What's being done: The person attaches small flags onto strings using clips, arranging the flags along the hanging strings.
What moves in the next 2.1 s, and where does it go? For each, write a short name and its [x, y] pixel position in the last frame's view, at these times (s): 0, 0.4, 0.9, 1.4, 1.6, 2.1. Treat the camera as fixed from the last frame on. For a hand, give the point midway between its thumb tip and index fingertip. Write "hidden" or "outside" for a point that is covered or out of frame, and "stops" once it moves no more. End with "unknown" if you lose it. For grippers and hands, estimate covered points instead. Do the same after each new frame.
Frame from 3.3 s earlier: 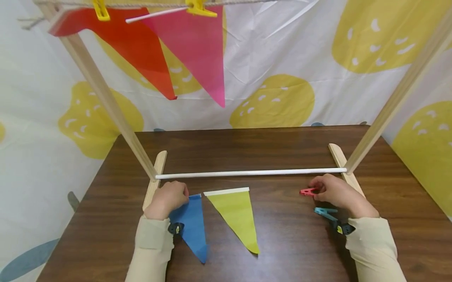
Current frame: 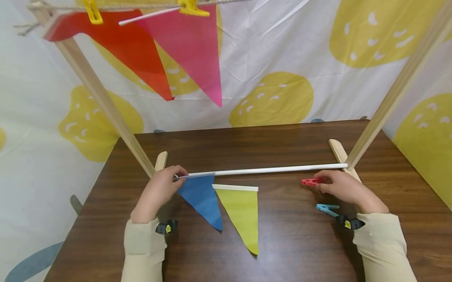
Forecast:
blue triangular flag: [202, 195] [203, 187] [194, 197] [202, 181] [202, 182] hidden
left hand: [192, 176] [190, 171] [188, 170] [188, 164] [188, 164] unknown

